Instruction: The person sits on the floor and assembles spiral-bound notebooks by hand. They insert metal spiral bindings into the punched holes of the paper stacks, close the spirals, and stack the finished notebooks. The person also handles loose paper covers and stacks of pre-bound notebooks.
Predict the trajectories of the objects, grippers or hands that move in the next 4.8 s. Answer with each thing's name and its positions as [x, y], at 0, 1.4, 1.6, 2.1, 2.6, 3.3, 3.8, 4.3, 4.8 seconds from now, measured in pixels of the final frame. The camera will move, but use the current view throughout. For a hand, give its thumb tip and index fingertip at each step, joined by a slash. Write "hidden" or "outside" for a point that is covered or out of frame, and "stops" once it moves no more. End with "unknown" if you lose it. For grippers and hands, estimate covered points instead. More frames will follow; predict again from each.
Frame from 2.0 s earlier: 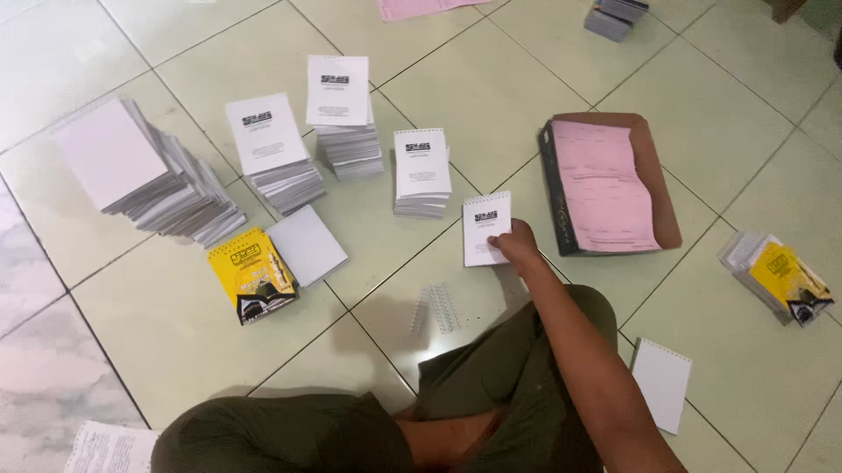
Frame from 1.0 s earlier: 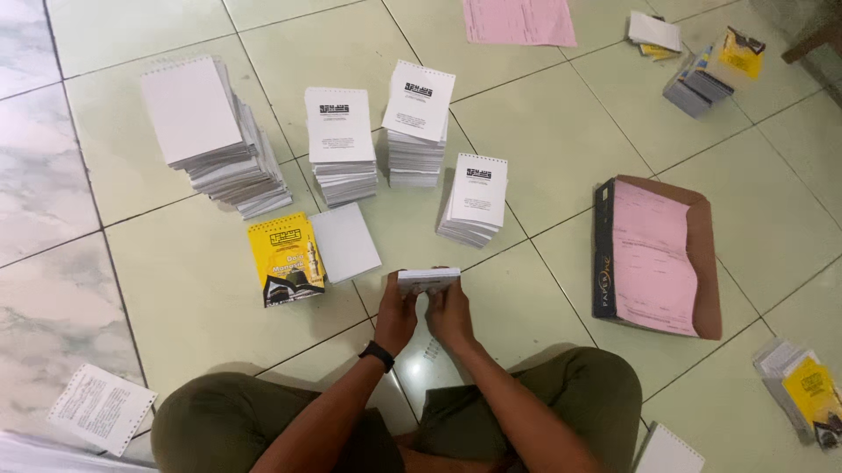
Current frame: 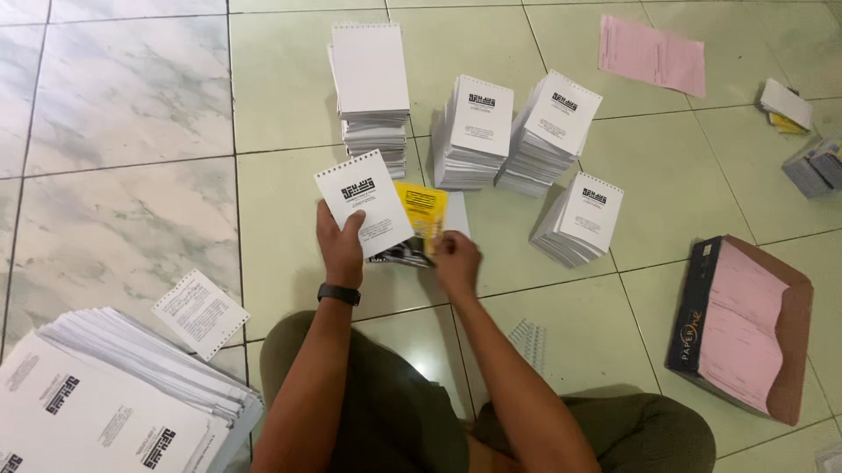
small block of punched notebook pages: [364, 204] [399, 218] [398, 218] [400, 217] [402, 217] [452, 239] [544, 281] [544, 282] [514, 286]
plain white back cover: [455, 214] [457, 219] [458, 219] [460, 219] [461, 219] [463, 236] [539, 285] [539, 285] [502, 284]
left hand: [362, 215]/[346, 198] [398, 214]/[389, 208] [394, 215]/[385, 208] [396, 215]/[387, 208] [397, 216]/[388, 209] [444, 231]/[435, 223] [534, 291]/[529, 270] [535, 287]/[525, 270] [501, 295]/[500, 284]
right hand: [438, 242]/[441, 240] [460, 247]/[481, 240] [464, 244]/[481, 242] [476, 240]/[476, 249] [476, 241]/[487, 240] [487, 263]/[495, 261] [550, 305]/[558, 286] [551, 302]/[553, 292] [544, 354]/[532, 335]

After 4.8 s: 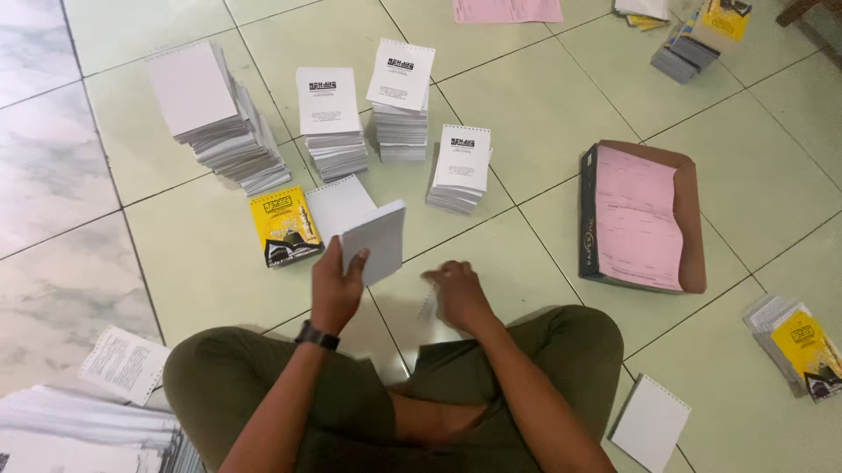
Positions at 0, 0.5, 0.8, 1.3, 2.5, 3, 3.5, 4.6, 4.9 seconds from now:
small block of punched notebook pages: [374, 244] [341, 235] [359, 220] [369, 233] [465, 239] [413, 269] [410, 283] [405, 273] [404, 281]
plain white back cover: [374, 247] [341, 238] [359, 221] [369, 234] [466, 243] [413, 269] [410, 283] stops
white wire spiral binding: hidden hidden hidden [438, 244] [493, 252] [465, 240] [433, 247] [428, 293] [461, 266]
white wire spiral binding: [429, 302] [418, 264] [359, 231] stops
left hand: [363, 257]/[361, 247] [333, 244]/[327, 225] [352, 223]/[349, 217] [363, 232]/[361, 230] [451, 242]/[450, 230] [408, 278]/[406, 259] [410, 287]/[406, 264] [394, 291]/[389, 274] [394, 295]/[391, 275]
right hand: [445, 299]/[433, 285] [436, 271]/[443, 260] [465, 269]/[484, 241] [435, 266]/[438, 246] [481, 250]/[489, 259] [461, 247]/[461, 250] [440, 257]/[437, 237] [424, 296]/[436, 271] [444, 275]/[469, 247]

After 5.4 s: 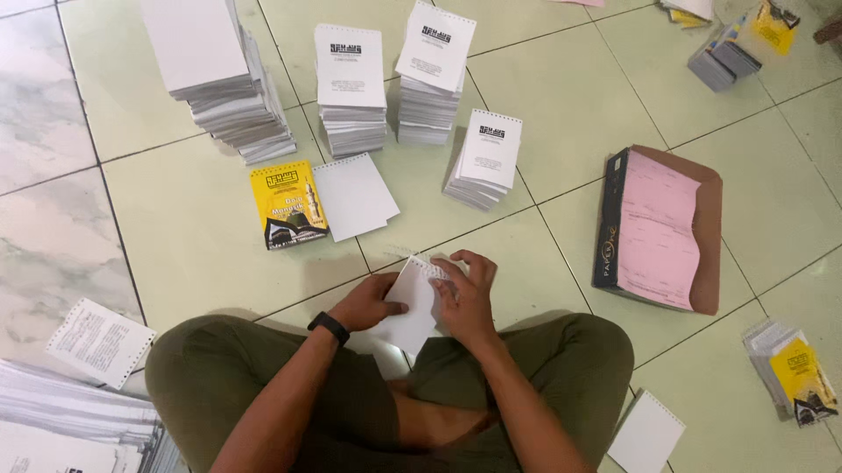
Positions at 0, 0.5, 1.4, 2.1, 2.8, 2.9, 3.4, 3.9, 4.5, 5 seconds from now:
small block of punched notebook pages: [412, 304] [414, 305] [416, 322] [415, 328] [412, 328] [409, 327] [411, 327] [408, 325] [408, 320] [408, 311]
plain white back cover: [412, 304] [414, 305] [416, 322] [415, 328] [412, 328] [409, 327] [411, 327] [408, 325] [408, 320] [408, 311]
white wire spiral binding: [439, 268] [442, 270] [443, 285] [449, 297] [444, 287] [443, 284] [445, 285] [444, 282] stops
left hand: [409, 313]/[414, 298] [409, 315]/[414, 301] [415, 329]/[428, 302] [415, 332]/[431, 307] [412, 334]/[430, 297] [413, 334]/[429, 294] [414, 329]/[431, 292] [412, 327]/[425, 288] [412, 323]/[419, 290] [408, 318]/[416, 288]
right hand: [438, 283]/[435, 266] [439, 284]/[443, 267] [434, 299]/[439, 283] [425, 290]/[427, 290] [434, 291]/[435, 287] [434, 289]/[435, 284] [435, 284]/[433, 288] [434, 287]/[439, 290] [441, 287]/[446, 294] [442, 291]/[447, 299]

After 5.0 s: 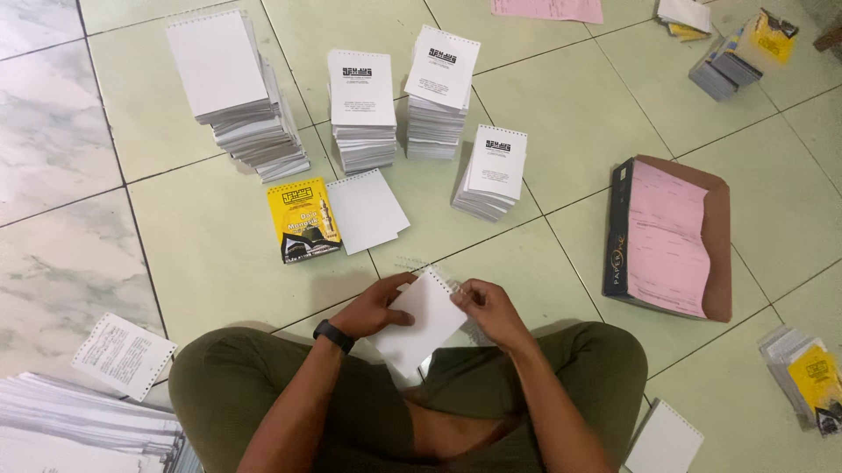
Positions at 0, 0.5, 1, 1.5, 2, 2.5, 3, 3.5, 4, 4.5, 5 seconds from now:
small block of punched notebook pages: [420, 319] [419, 314] [416, 311] [419, 314] [421, 326] [421, 327] [422, 331] [424, 332] [431, 321] [434, 322] [433, 368]
plain white back cover: [420, 319] [419, 314] [416, 311] [419, 314] [421, 326] [421, 327] [422, 331] [424, 332] [431, 321] [434, 322] [433, 368]
white wire spiral binding: [451, 286] [451, 283] [450, 280] [451, 283] [447, 283] [447, 284] [452, 290] [460, 292] [465, 293] [457, 293] [457, 326]
left hand: [420, 326]/[428, 297] [417, 321]/[423, 291] [412, 317]/[420, 286] [416, 322]/[425, 290] [419, 329]/[427, 300] [423, 329]/[428, 299] [422, 337]/[432, 308] [425, 336]/[433, 304] [421, 330]/[432, 297] [421, 332]/[432, 304] [419, 377]/[422, 340]
right hand: [453, 300]/[458, 307] [458, 299]/[455, 299] [453, 295]/[457, 299] [450, 293]/[450, 292] [447, 297]/[447, 297] [447, 297]/[448, 294] [443, 298]/[444, 290] [440, 298]/[444, 288] [456, 303]/[456, 293] [466, 316]/[477, 310] [460, 349]/[480, 342]

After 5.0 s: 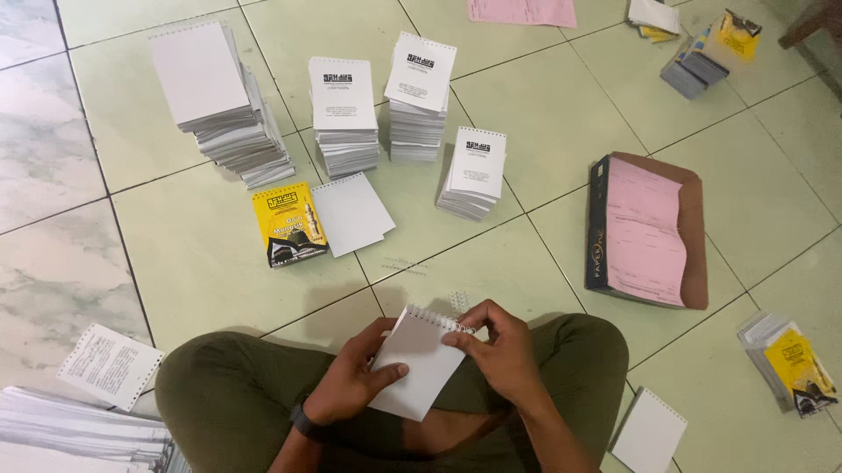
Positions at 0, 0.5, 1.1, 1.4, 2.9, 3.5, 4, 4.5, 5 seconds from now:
small block of punched notebook pages: [418, 363] [428, 372] [422, 364] [416, 357] [453, 395] [431, 380] [419, 388] [397, 388] [382, 383]
plain white back cover: [418, 363] [428, 385] [422, 364] [416, 357] [450, 411] [428, 390] [416, 392] [397, 391] [382, 383]
white wire spiral binding: [441, 321] [455, 356] [466, 421] [462, 423] [463, 379] [454, 354] [438, 361] [419, 353] [406, 340]
left hand: [405, 372]/[408, 336] [408, 397]/[414, 365] [398, 386]/[402, 379] [388, 384]/[396, 373] [452, 415]/[430, 414] [427, 385]/[411, 383] [419, 390]/[405, 379] [395, 382]/[377, 382] [379, 367]/[359, 371]
right hand: [445, 344]/[464, 336] [465, 369]/[456, 344] [489, 396]/[479, 413] [489, 390]/[475, 419] [473, 404]/[454, 384] [446, 382]/[449, 362] [419, 373]/[432, 371] [415, 371]/[425, 369] [417, 368]/[412, 345]

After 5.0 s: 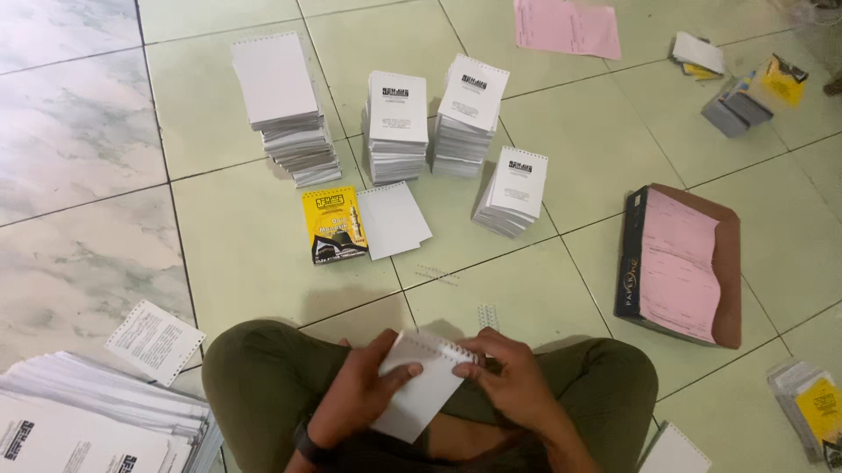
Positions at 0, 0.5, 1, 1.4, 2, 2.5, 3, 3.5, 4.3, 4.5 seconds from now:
small block of punched notebook pages: [418, 385] [241, 238] [253, 254] stops
plain white back cover: [418, 385] [241, 238] [253, 254] stops
white wire spiral binding: [443, 346] [224, 202] [250, 222] stops
short stack of printed punched pages: [513, 191] [513, 191] [513, 191] [524, 186] [557, 222] [553, 237] [552, 240] [537, 260] [549, 240] [544, 238]
thick bundle of printed punched pages: hidden hidden hidden hidden hidden hidden [561, 223] [562, 223] [598, 274] [580, 267]
left hand: [419, 369]/[398, 371] [228, 218]/[196, 226] [238, 222]/[214, 216] [502, 179]/[481, 186] [572, 191]/[544, 215] [524, 285]/[561, 240] [545, 258]/[554, 232] [548, 260]/[558, 231] [512, 284]/[559, 251] [517, 272]/[555, 245]
right hand: [456, 373]/[451, 351] [478, 349]/[471, 336] [513, 284]/[522, 268] [556, 171]/[533, 201] [571, 205]/[564, 222] [583, 262]/[562, 271] [596, 260]/[587, 257] [621, 241]/[569, 248] [605, 283]/[620, 284] [585, 278]/[591, 283]

